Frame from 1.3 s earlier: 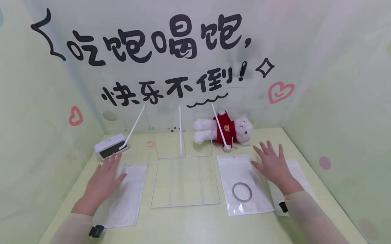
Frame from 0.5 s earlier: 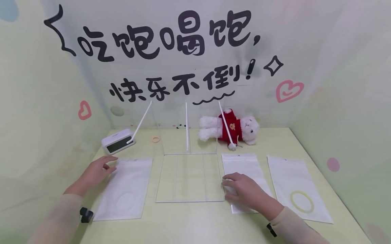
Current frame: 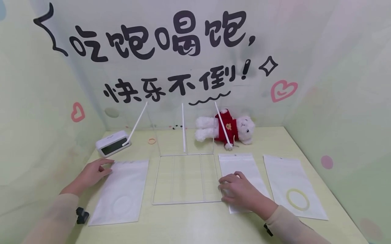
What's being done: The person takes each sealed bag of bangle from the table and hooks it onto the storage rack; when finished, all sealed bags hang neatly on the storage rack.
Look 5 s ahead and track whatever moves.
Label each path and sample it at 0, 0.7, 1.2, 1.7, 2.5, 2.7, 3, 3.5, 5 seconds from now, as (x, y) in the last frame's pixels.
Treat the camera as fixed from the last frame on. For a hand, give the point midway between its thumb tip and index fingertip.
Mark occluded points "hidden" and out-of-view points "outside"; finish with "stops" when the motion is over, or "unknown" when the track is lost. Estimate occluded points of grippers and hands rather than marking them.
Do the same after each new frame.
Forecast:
sealed bag with white bangle: (121, 192) (121, 192) (122, 192) (121, 192) (121, 189) (123, 187) (125, 184) (125, 167) (129, 157)
left hand: (112, 167) (113, 167) (112, 166) (105, 163) (97, 162) (96, 160) (94, 155) (87, 152) (94, 134)

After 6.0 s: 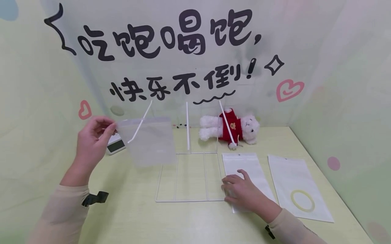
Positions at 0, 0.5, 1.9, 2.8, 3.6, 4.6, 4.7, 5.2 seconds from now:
left hand: (113, 124) (105, 135) (158, 197) stops
right hand: (226, 194) (226, 194) (226, 194) (250, 164) (255, 156) (259, 158) stops

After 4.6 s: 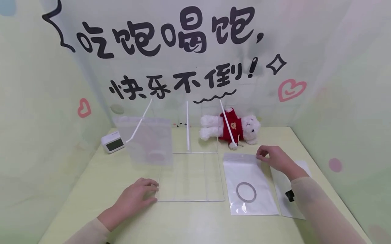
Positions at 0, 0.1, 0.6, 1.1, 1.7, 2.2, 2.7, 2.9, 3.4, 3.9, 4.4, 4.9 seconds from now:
sealed bag with gray-brown bangle: (248, 184) (248, 184) (248, 184) (247, 184) (245, 183) (234, 179) (219, 182) (212, 182) (202, 164) (203, 161) (197, 147) (189, 145)
right hand: (260, 158) (259, 159) (259, 158) (259, 158) (260, 156) (251, 159) (230, 157) (220, 155) (213, 142) (212, 133) (210, 124) (219, 125)

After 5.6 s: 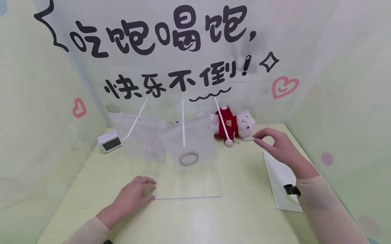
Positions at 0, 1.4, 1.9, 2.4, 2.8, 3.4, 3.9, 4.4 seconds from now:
sealed bag with yellow bangle: (286, 183) (286, 183) (294, 184) (294, 184) (293, 183) (287, 181) (269, 176) (254, 163)
right hand: (256, 140) (295, 159) (295, 158) (298, 158) (297, 156) (292, 155) (283, 154) (264, 151)

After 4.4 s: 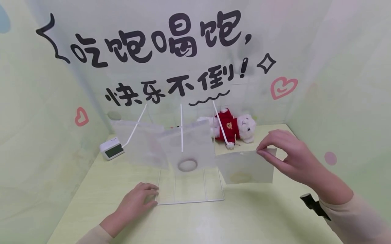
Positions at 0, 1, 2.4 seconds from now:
sealed bag with yellow bangle: (245, 167) (233, 160) (220, 142)
right hand: (261, 153) (245, 141) (236, 122)

